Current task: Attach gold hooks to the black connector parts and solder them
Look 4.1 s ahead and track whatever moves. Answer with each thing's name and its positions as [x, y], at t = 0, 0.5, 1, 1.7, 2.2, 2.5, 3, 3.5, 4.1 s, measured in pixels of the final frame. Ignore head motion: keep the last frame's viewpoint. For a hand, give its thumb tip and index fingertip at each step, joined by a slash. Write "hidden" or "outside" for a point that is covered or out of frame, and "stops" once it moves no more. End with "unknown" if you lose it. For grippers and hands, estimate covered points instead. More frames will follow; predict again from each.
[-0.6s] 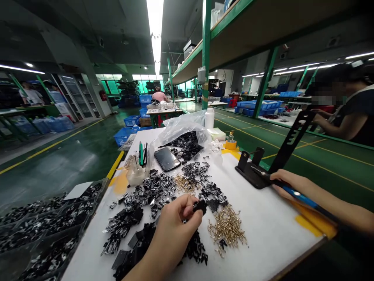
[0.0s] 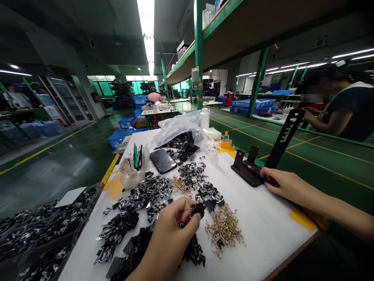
blue-handled soldering iron: [271, 180] [266, 179] [259, 177] stops
black connector part: hidden hidden hidden hidden hidden hidden [198, 211] [180, 191] [185, 193]
left hand: [196, 215]/[181, 224] [193, 216]/[190, 211] [195, 220]/[190, 221] [123, 211]/[130, 212] [124, 222]/[132, 217] [183, 208]/[187, 199] [202, 217]/[204, 200] [178, 192]/[181, 183] [185, 197]/[188, 186]
right hand: [266, 182]/[262, 179] [216, 176]/[215, 178] [207, 214]/[198, 216] [207, 184]/[203, 176] [210, 211]/[215, 204] [214, 210]/[216, 208] [201, 210]/[207, 216] [193, 209]/[186, 213] [193, 204]/[189, 210]

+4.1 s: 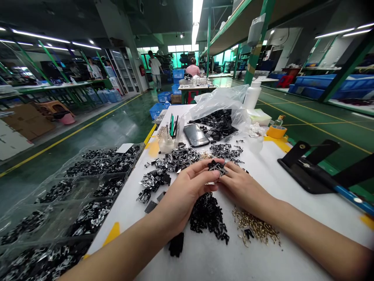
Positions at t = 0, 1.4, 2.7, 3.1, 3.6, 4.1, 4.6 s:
black connector part: [217, 168] [225, 176] [227, 181] [228, 187] [233, 187] [234, 188] [236, 190]
left hand: [221, 171]/[225, 162] [226, 175]/[226, 169] [230, 187]/[226, 177] [230, 178]/[228, 184] [235, 183]/[232, 183] [237, 196]/[236, 178] [226, 205]/[247, 200]
right hand: [221, 182]/[215, 186] [240, 175]/[234, 175] [236, 183]/[238, 191] [237, 187]/[240, 194] [239, 186]/[241, 187] [246, 202]/[232, 185] [244, 198]/[243, 194]

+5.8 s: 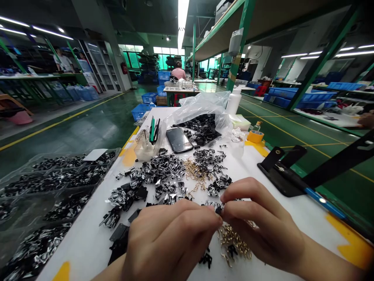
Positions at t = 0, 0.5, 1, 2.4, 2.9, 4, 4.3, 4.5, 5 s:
blue-handled soldering iron: [300, 184] [300, 184] [300, 184] [300, 184] [314, 191] [364, 259] hidden outside [321, 275]
black connector part: [219, 210] [224, 213] [216, 213] [207, 198] [211, 196] [217, 208] [219, 214] stops
left hand: [205, 222]/[220, 225] [208, 224]/[221, 229] [213, 217]/[216, 206] [200, 202]/[216, 193] [211, 205]/[218, 197] [223, 216]/[219, 200] [224, 222]/[220, 207] stops
right hand: [233, 213]/[224, 220] [235, 221]/[230, 222] [235, 215]/[221, 211] [218, 204]/[213, 204] [356, 203]/[341, 209] outside/[368, 276] unknown

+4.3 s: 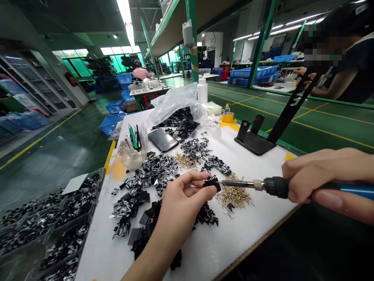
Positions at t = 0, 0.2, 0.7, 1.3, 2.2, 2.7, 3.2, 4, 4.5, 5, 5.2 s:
blue-handled soldering iron: [281, 187] [274, 186] [273, 187] [270, 188] [274, 143] [267, 146] [271, 146] [263, 143] stops
black connector part: [212, 184] [212, 185] [213, 186] [211, 184] [204, 178] [206, 179] [204, 179] [194, 172] [195, 170] stops
left hand: [217, 187]/[212, 179] [217, 187]/[212, 180] [218, 188]/[213, 181] [218, 187]/[212, 180] [211, 178]/[204, 174] [214, 179]/[205, 175] [211, 179]/[205, 174] [199, 172]/[196, 165] [200, 170]/[195, 165] [197, 169]/[190, 165] [199, 170]/[191, 162]
right hand: [314, 196]/[298, 206] [298, 194]/[288, 204] [300, 199]/[290, 206] [292, 197]/[283, 206] [273, 144]/[264, 145] [263, 148]/[257, 144] [266, 151]/[267, 147] [236, 172]/[238, 172] [231, 160]/[234, 161] [213, 159]/[209, 157] [213, 161]/[211, 162]

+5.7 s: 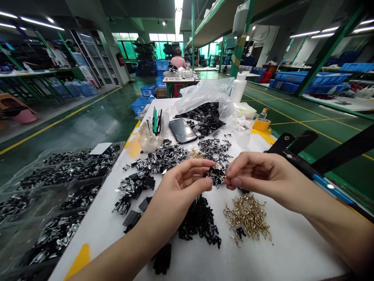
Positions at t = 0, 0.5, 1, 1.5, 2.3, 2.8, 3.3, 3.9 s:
black connector part: [213, 173] [217, 178] [220, 179] [219, 178] [215, 180] [217, 180] [221, 183] [221, 180]
left hand: [215, 177]/[216, 166] [218, 176]/[219, 170] [220, 181]/[222, 173] [221, 185]/[219, 170] [218, 186]/[221, 171] [220, 188]/[220, 174] [224, 194]/[225, 181] [219, 176]/[230, 173]
right hand: [231, 182]/[228, 180] [232, 181]/[228, 177] [235, 182]/[231, 183] [236, 188]/[224, 185] [232, 187]/[220, 186] [224, 177]/[226, 181] [224, 177]/[229, 175] [232, 183]/[223, 175]

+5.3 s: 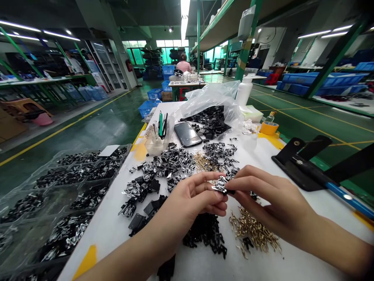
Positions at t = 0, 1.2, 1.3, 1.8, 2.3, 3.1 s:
black connector part: [221, 186] [226, 186] [227, 187] [227, 202] [225, 203] [225, 196]
left hand: [226, 192]/[224, 175] [228, 198]/[228, 178] [225, 198]/[228, 176] [218, 208]/[238, 196] [217, 208]/[233, 193] [213, 202]/[235, 205]
right hand: [240, 192]/[226, 191] [244, 194]/[233, 193] [244, 194]/[235, 192] [237, 202]/[233, 200] [235, 204]/[235, 200] [266, 165]/[256, 154]

